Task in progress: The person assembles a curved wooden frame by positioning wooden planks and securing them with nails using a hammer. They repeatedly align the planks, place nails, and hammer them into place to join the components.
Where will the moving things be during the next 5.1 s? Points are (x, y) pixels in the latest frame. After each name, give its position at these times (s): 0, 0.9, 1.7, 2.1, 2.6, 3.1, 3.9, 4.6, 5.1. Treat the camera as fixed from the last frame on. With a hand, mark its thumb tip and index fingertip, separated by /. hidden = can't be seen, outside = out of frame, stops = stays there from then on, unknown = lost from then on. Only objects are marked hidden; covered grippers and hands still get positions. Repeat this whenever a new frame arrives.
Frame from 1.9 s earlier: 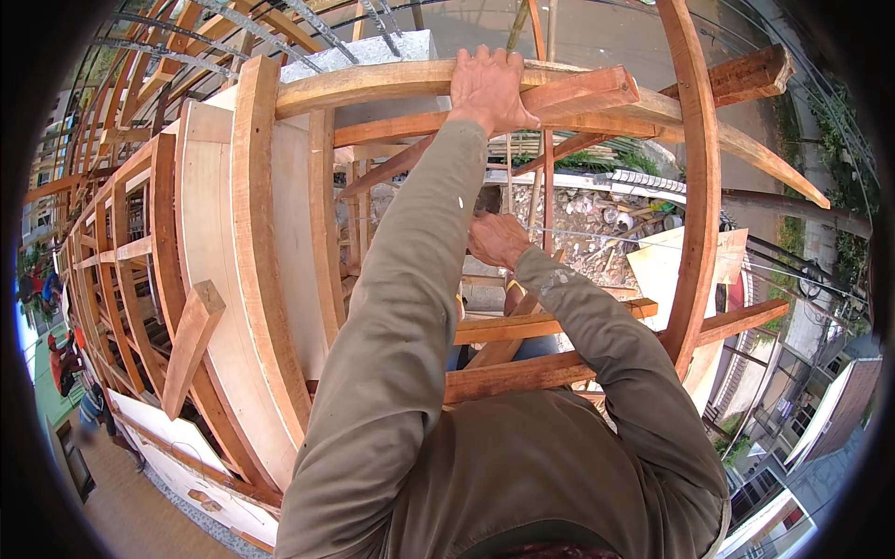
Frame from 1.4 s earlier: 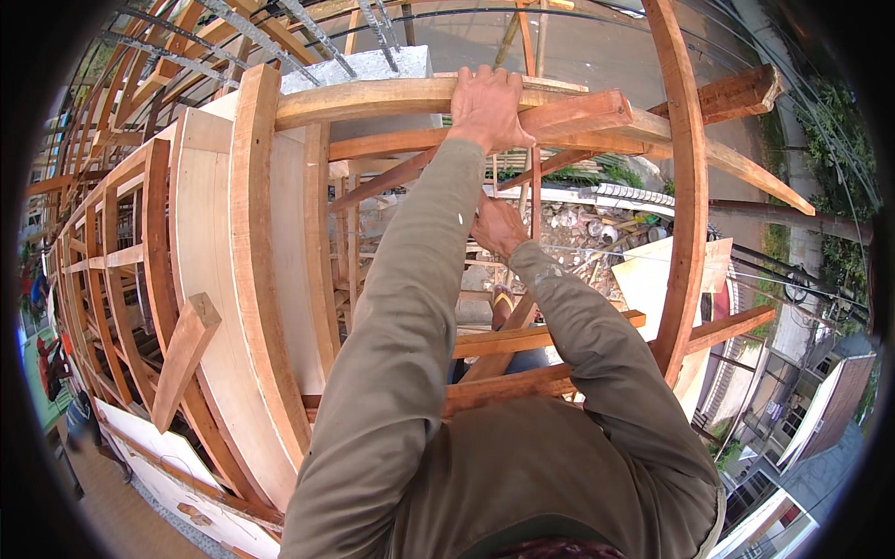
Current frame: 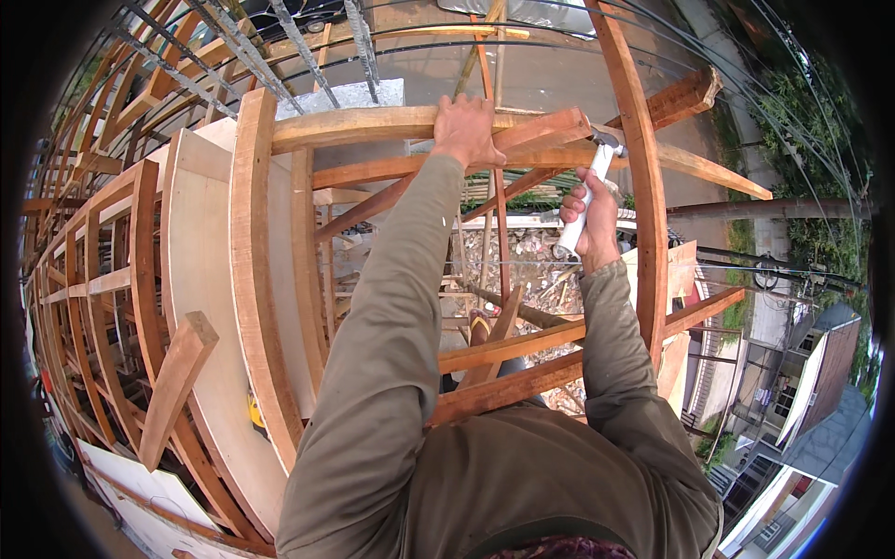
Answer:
white-handled hammer: (590, 184) (610, 149) (595, 111) (598, 115) (605, 123) (616, 141) (576, 130) stops
reddish wooden plank: (468, 154) (441, 161) (455, 158) (448, 162) (454, 167) (462, 175) (429, 177) stops
left hand: (500, 162)/(484, 113) (489, 152)/(467, 103) (489, 155)/(482, 103) (499, 149)/(493, 109) (504, 148)/(504, 108) (514, 160)/(518, 119) (486, 165)/(482, 107) stops
right hand: (587, 171)/(580, 170) (582, 135)/(587, 143) (554, 96)/(572, 100) (561, 98)/(578, 102) (571, 109)/(585, 112) (584, 124)/(599, 126) (541, 117)/(552, 126) (540, 116)/(546, 120) (541, 117)/(556, 120)

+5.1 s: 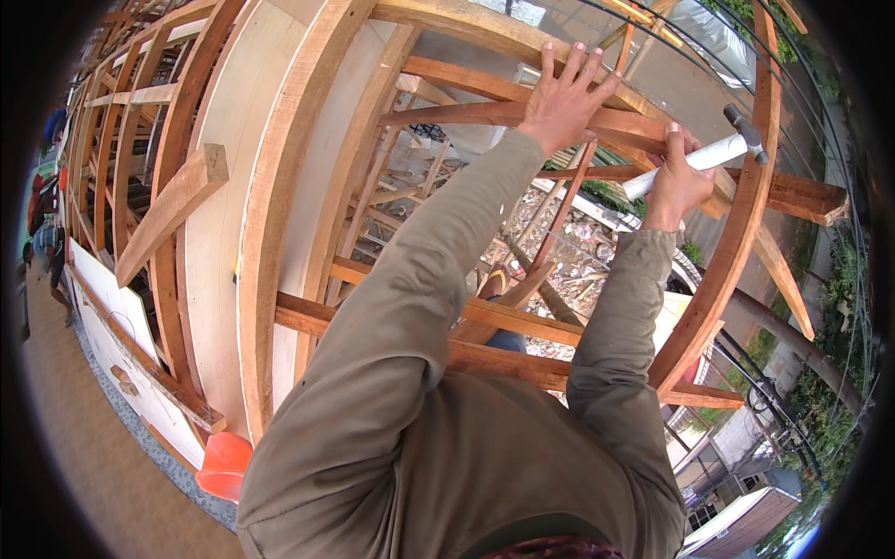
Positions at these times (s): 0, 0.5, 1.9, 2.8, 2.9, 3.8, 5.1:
white-handled hammer: (702, 159) (732, 172) (726, 143) (629, 342) (631, 367) (587, 321) hidden
reddish wooden plank: (538, 116) (552, 113) (580, 111) (567, 102) (568, 103) (544, 108) (545, 110)
left hand: (593, 132)/(616, 78) (618, 135)/(634, 79) (580, 124)/(595, 60) (583, 115)/(592, 58) (585, 113)/(595, 57) (577, 104)/(580, 47) (604, 123)/(610, 74)
right hand: (676, 123)/(686, 135) (707, 132)/(725, 150) (691, 109)/(703, 127) (615, 331)/(613, 327) (617, 355)/(615, 350) (560, 337)/(579, 326) (530, 189)/(535, 183)

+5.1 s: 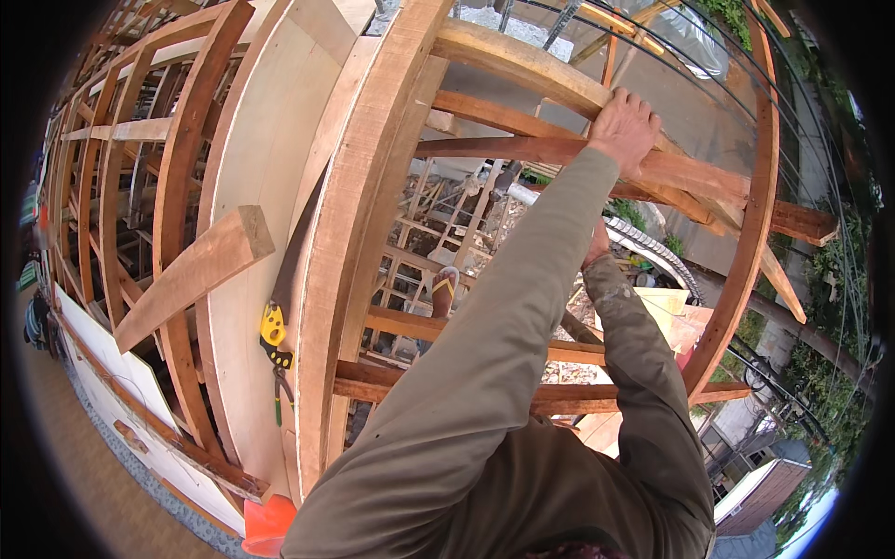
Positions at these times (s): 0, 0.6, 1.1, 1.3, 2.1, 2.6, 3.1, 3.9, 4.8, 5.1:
white-handled hammer: hidden (639, 262) (754, 195) (762, 192) hidden hidden hidden hidden hidden (767, 159)
reddish wooden plank: (580, 152) (588, 152) (600, 148) (581, 151) (479, 150) (557, 156) (550, 168) (543, 176) (577, 160) (565, 140)
long steel nail: hidden hidden hidden hidden hidden hidden hidden hidden (272, 507) (273, 547)
left hand: (636, 166)/(642, 118) (632, 171)/(638, 123) (630, 166)/(637, 117) (632, 165)/(645, 106) (809, 302)/(832, 280) outside (273, 483)/(275, 486) (269, 487)/(268, 489) (270, 508)/(267, 506) (260, 533)/(260, 532)
right hand: (554, 222)/(557, 215) (611, 272)/(617, 280) (731, 166)/(733, 171) (733, 167)/(735, 168) (700, 146)/(698, 144) (590, 102)/(593, 99) (505, 92)/(515, 86) (473, 94)/(484, 86) (572, 99)/(579, 95) (735, 149)/(733, 148)

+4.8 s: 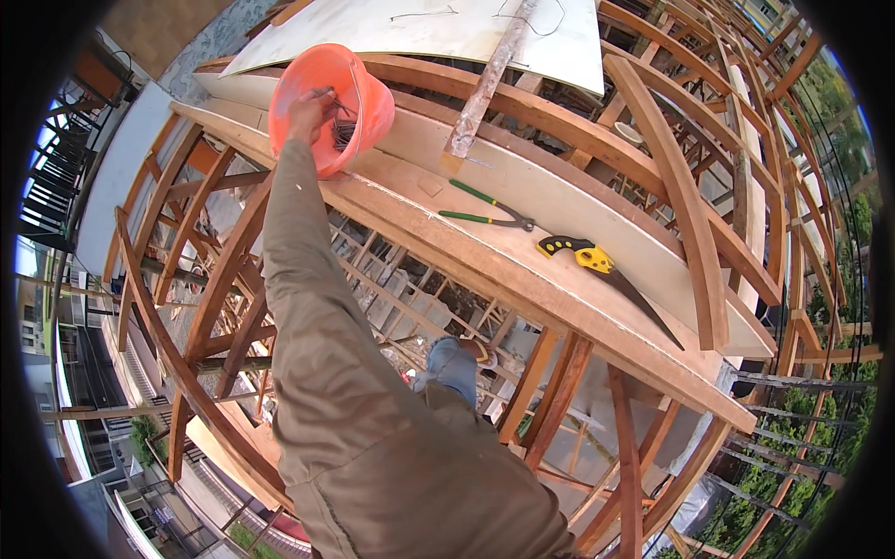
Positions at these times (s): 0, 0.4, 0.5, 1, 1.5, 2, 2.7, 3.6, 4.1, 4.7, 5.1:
white-handled hammer: hidden outside outside outside outside outside outside outside outside outside (578, 537)
reddish wooden plank: (629, 482) (628, 472) (632, 475) (640, 484) (645, 483) (643, 483) (645, 491) (644, 505) (644, 510) (641, 500) (633, 483)
long steel nail: (324, 95) (278, 70) (256, 59) (672, 416) (581, 494) (643, 452) (620, 474) (620, 525) stops
left hand: (326, 92)/(327, 88) (307, 63)/(306, 63) (284, 44)/(285, 42) (678, 364)/(689, 346) (587, 478)/(587, 474) (647, 426)/(645, 429) (614, 457)/(610, 457) (623, 516)/(617, 516) stops
right hand: (672, 479)/(668, 482) outside outside outside (647, 558)/outside outside outside outside outside outside (585, 531)/(580, 523)

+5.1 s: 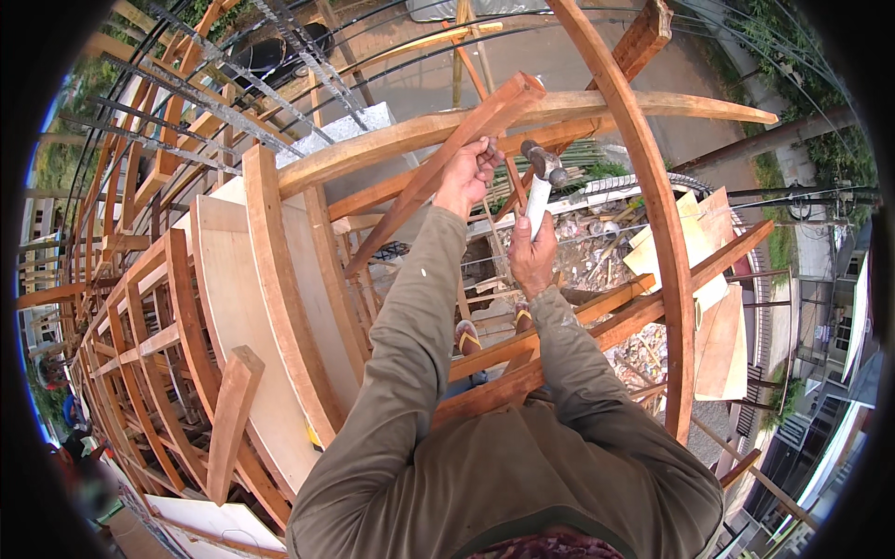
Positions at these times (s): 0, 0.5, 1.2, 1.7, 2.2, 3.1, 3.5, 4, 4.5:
white-handled hammer: (537, 204) (535, 218) (564, 103) (552, 80) (549, 77) (558, 131) (527, 190) (504, 217) (501, 206)
left hand: (478, 139)/(484, 141) (477, 138)/(483, 137) (468, 136)/(475, 139) (464, 139)/(471, 145) (444, 168)/(408, 105) (458, 165)/(421, 121) (457, 163)/(421, 122) (462, 162)/(429, 121) (463, 161)/(430, 117)
right hand: (523, 215)/(520, 211) (513, 224)/(519, 217) (519, 109)/(543, 106) (506, 86)/(530, 82) (508, 83)/(527, 88) (526, 126)/(535, 129) (504, 193)/(508, 194) (483, 219)/(480, 213) (480, 214)/(480, 212)

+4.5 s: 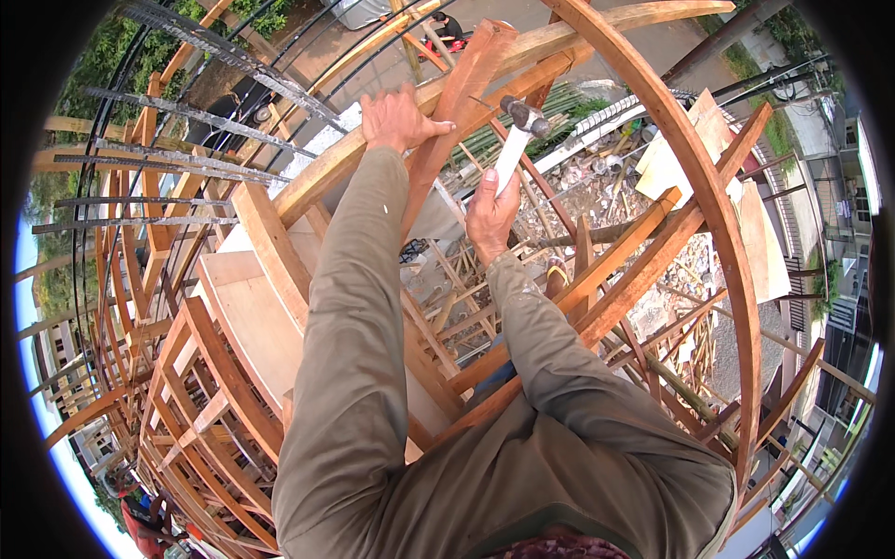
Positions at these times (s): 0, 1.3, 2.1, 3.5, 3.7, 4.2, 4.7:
white-handled hammer: (509, 158) (495, 112) (490, 106) (511, 168) (542, 159) (527, 97) (532, 131)
long steel nail: (481, 102) (481, 102) (481, 102) (481, 102) (481, 102) (478, 102) (480, 121)
right hand: (491, 172)/(490, 172) (443, 106)/(472, 104) (439, 107)/(469, 107) (488, 176)/(483, 181) (514, 162)/(510, 161) (480, 105)/(500, 107) (498, 127)/(512, 129)

